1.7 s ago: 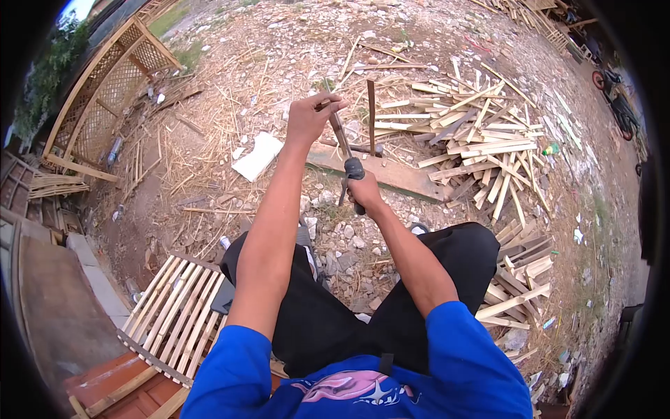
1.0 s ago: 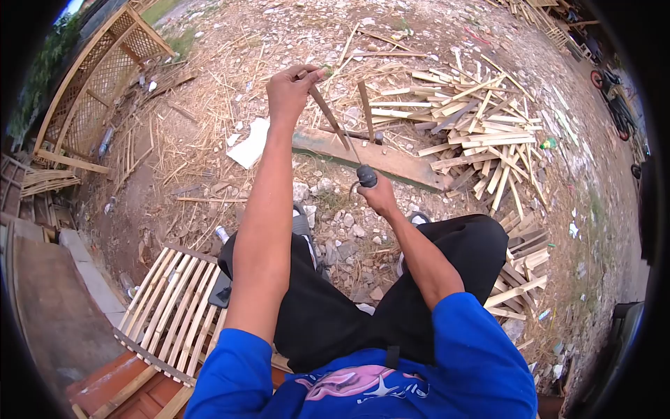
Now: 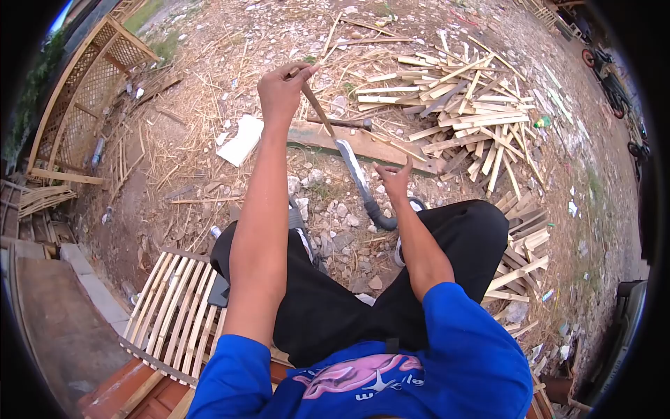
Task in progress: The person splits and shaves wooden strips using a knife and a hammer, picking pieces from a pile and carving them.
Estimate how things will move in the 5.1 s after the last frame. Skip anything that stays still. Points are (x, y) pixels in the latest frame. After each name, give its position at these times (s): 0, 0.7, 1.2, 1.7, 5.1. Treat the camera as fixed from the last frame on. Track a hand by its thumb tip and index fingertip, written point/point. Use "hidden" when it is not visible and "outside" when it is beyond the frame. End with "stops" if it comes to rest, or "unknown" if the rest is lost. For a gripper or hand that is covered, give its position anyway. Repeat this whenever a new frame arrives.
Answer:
narrow bamboo strip: (317, 108) (417, 46) (517, 45) hidden hidden
left hand: (314, 68)/(306, 68) (418, 163)/(421, 121) (352, 134)/(346, 98) (359, 134)/(353, 119) unknown
right hand: (375, 166)/(405, 157) (404, 69)/(381, 64) (493, 50)/(503, 66) (403, 136)/(416, 133) unknown

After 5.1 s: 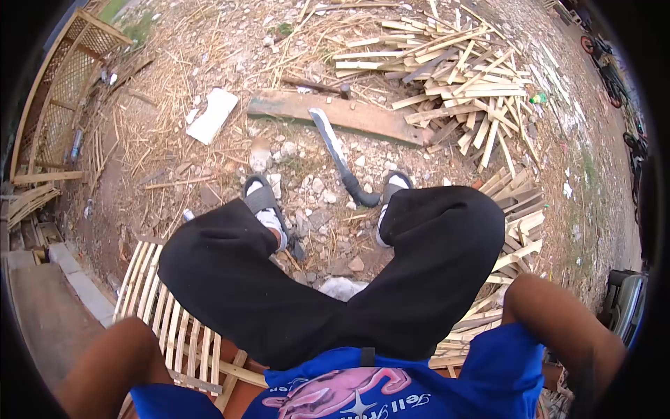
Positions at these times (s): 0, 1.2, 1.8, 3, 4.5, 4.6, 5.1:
wide bamboo strip: hidden (482, 125) (487, 119) (514, 102) (299, 53) (277, 54) (233, 72)

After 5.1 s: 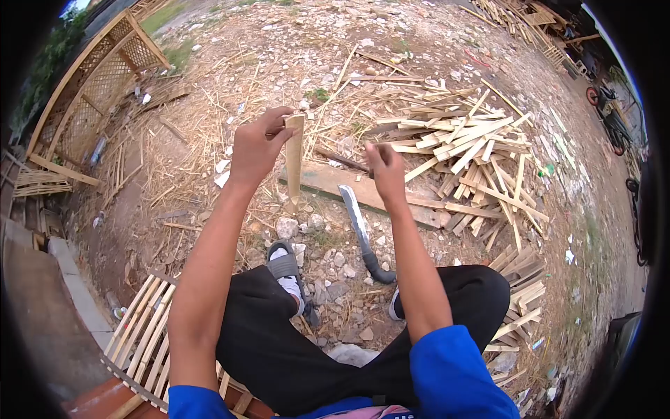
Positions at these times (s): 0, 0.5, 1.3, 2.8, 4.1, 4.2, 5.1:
machete with a black wrapped handle: (361, 236) (362, 232) (357, 237) (358, 231) (355, 230) (358, 229) (404, 183)
wide bamboo strip: (294, 157) (297, 141) (266, 128) (312, 151) (333, 150) (334, 153) (358, 164)
left hand: (295, 132)/(290, 110) (283, 119)/(274, 103) (171, 126)/(157, 125) (308, 136)/(304, 128) (307, 132)/(305, 123) (311, 131)/(308, 122) (354, 134)/(347, 126)
right hand: (362, 157)/(367, 156) (364, 273)/(378, 257) (389, 198)/(376, 202) (362, 258)/(376, 248) (354, 266)/(372, 259) (357, 257)/(371, 257) (420, 229)/(420, 205)

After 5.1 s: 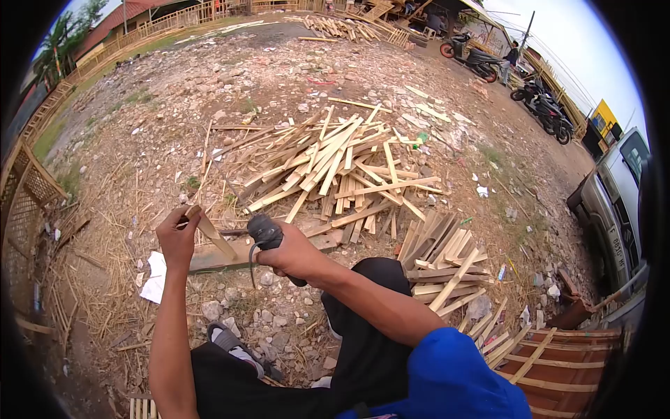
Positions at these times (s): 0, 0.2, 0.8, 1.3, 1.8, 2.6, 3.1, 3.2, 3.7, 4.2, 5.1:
machete with a black wrapped handle: (243, 231) (236, 211) (227, 199) (217, 207) (218, 212) (225, 215) (228, 208) (230, 207) (231, 200) (230, 195) (229, 192)
wide bamboo strip: (213, 234) (214, 227) (216, 233) (218, 231) (222, 232) (228, 230) (231, 229) (232, 229) (227, 228) (225, 225) (225, 215)
left hand: (199, 213)/(193, 209) (201, 209)/(195, 205) (212, 214)/(203, 211) (214, 208)/(206, 210) (217, 209)/(207, 208) (224, 213)/(219, 210) (228, 214)/(223, 212) (229, 214)/(224, 212) (227, 212)/(222, 210) (229, 215)/(223, 211) (232, 221)/(220, 204)
right hand: (258, 258)/(256, 241) (248, 262)/(247, 243) (246, 270)/(245, 250) (243, 278)/(243, 260) (243, 279)/(241, 260) (245, 277)/(248, 258) (248, 275)/(254, 256) (250, 274)/(255, 255) (250, 266)/(250, 250) (247, 263)/(247, 247) (242, 257)/(245, 241)

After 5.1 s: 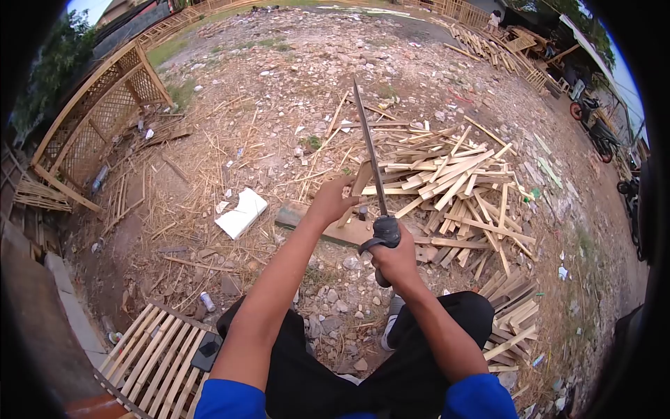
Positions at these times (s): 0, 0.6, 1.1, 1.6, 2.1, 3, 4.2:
machete with a black wrapped handle: (376, 173) (358, 181) (363, 178) (352, 178) (363, 184) (356, 178) (355, 189)
wide bamboo strip: (356, 191) (342, 197) (347, 195) (341, 198) (349, 193) (351, 189) (351, 198)
left hand: (361, 201)/(354, 178) (349, 189)/(344, 187) (355, 188)/(348, 173) (347, 188)/(342, 183) (349, 201)/(341, 182) (357, 192)/(344, 185) (354, 198)/(345, 196)
right hand: (367, 242)/(375, 228) (356, 253)/(358, 240) (358, 244)/(363, 231) (349, 244)/(356, 232) (356, 247)/(362, 234) (354, 246)/(361, 231) (357, 254)/(362, 240)

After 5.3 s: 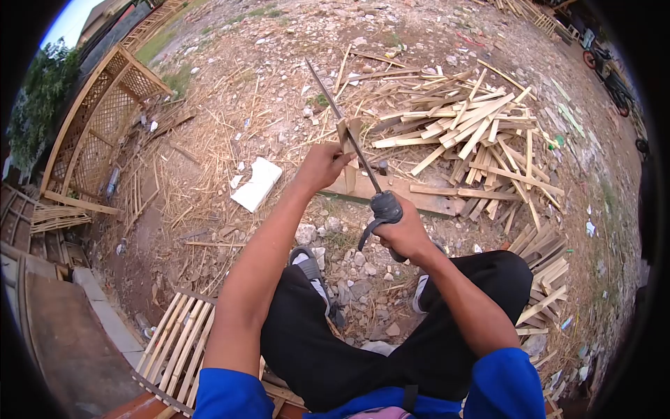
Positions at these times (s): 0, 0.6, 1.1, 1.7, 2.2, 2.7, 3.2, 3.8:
machete with a black wrapped handle: (360, 155) (369, 167) (378, 156) (378, 156) (373, 155) (366, 160) (371, 158) (377, 156)
wide bamboo strip: (350, 155) (355, 172) (372, 156) (370, 153) (369, 151) (361, 154) (365, 155) (365, 157)
left hand: (354, 156)/(342, 159) (358, 175)/(354, 172) (378, 156)/(367, 156) (376, 154)/(364, 155) (378, 152)/(359, 156) (366, 157)/(355, 157) (372, 155)/(364, 152) (371, 161)/(357, 161)
right hand: (374, 227)/(375, 212) (400, 235)/(398, 220) (383, 223)/(388, 208) (380, 224)/(386, 211) (371, 221)/(378, 208) (370, 225)/(375, 212) (368, 223)/(375, 212) (394, 227)/(393, 213)

